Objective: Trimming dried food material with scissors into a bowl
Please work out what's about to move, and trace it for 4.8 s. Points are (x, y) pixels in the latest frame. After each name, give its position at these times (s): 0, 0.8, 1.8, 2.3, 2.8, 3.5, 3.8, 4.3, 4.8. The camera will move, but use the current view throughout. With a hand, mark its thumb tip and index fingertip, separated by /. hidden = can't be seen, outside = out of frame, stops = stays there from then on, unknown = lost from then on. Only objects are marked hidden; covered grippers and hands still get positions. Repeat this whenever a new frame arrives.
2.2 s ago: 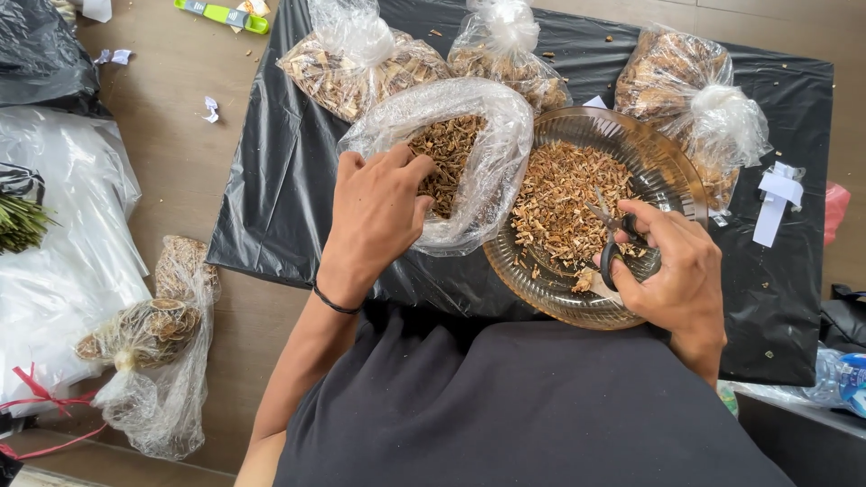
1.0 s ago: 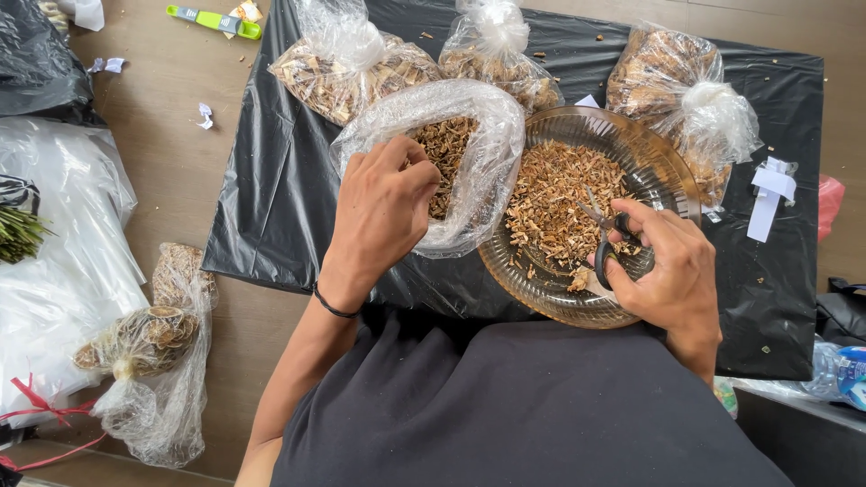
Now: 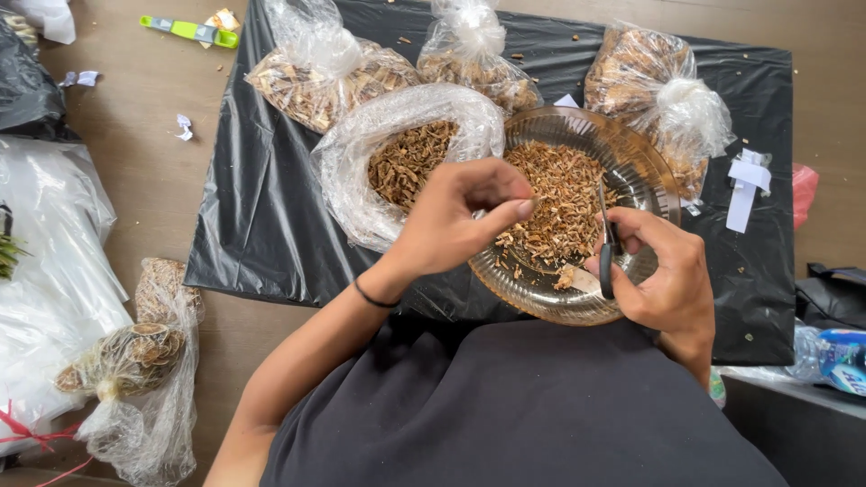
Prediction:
black-handled scissors: (606, 238) (588, 251) (611, 237) (607, 239) (604, 238) (593, 253) stops
small dried brown stalk piece: (536, 198) (570, 212) hidden hidden hidden hidden hidden hidden hidden
left hand: (527, 213)/(530, 205) (563, 221)/(567, 211) (548, 240)/(558, 227) (531, 239)/(554, 232) (546, 228)/(557, 234) (562, 220)/(556, 232) (571, 224)/(563, 217) (564, 225)/(567, 221) (559, 223)/(563, 229)
right hand: (595, 266)/(601, 220) (574, 274)/(576, 248) (594, 252)/(595, 227) (590, 254)/(595, 229) (588, 255)/(595, 229) (581, 275)/(582, 247) (582, 273)/(585, 246) (581, 276)/(583, 253) (582, 278)/(584, 256)

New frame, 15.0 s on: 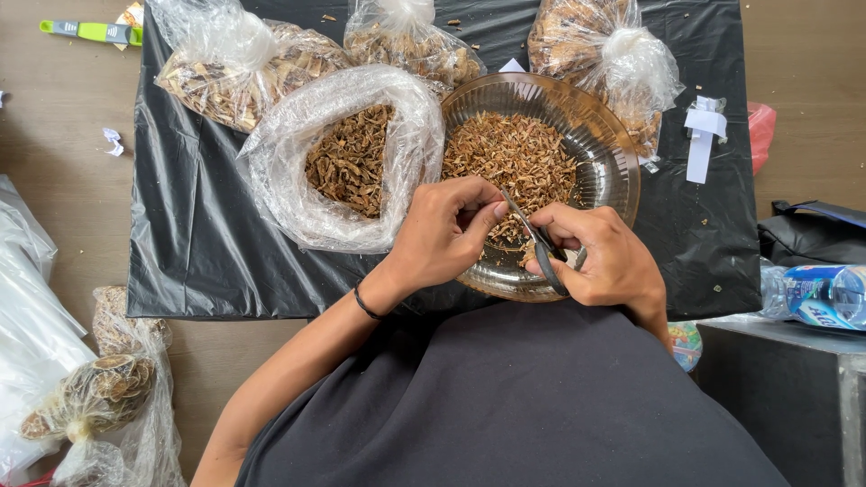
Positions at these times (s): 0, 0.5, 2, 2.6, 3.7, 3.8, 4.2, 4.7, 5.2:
left hand: (501, 203)/(503, 218) (497, 206)/(502, 223) (497, 210)/(502, 226) (497, 201)/(506, 217) (497, 206)/(500, 225) (498, 206)/(500, 225) (498, 212)/(498, 228) (498, 208)/(499, 222) (496, 205)/(501, 200)

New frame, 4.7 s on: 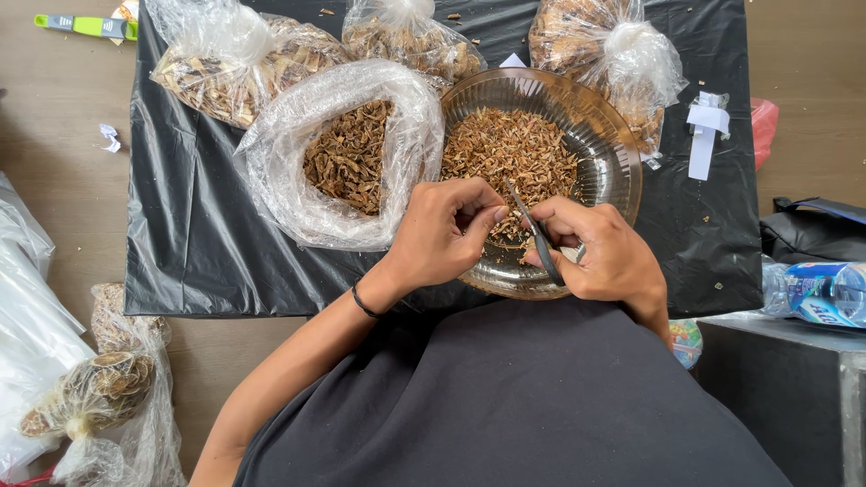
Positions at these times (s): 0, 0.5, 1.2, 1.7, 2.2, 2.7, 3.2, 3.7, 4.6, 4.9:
left hand: (498, 206)/(499, 220) (497, 202)/(501, 197) (336, 197)/(344, 151) (353, 210)/(352, 153) (347, 188)/(348, 147) (313, 161)/(310, 127) (354, 192)/(367, 143) (338, 157)/(336, 140) (336, 163)/(338, 150) (302, 159)/(316, 129)

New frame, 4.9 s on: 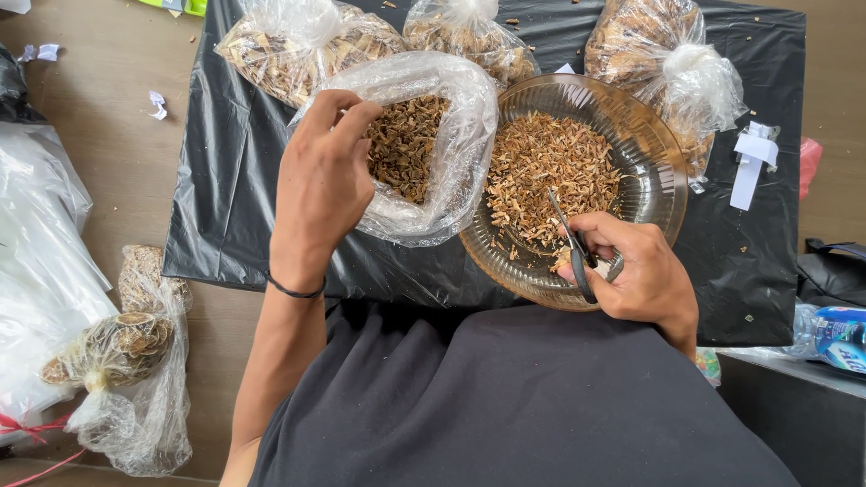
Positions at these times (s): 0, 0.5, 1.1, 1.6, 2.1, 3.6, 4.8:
small dried brown stalk piece: hidden hidden hidden hidden (409, 124) (552, 213) (550, 213)
left hand: (361, 141)/(380, 112) (377, 160)/(381, 128) (412, 146)/(417, 139) (406, 142)/(417, 145) (396, 131)/(415, 120) (546, 212)/(550, 206) (539, 214)/(538, 231)

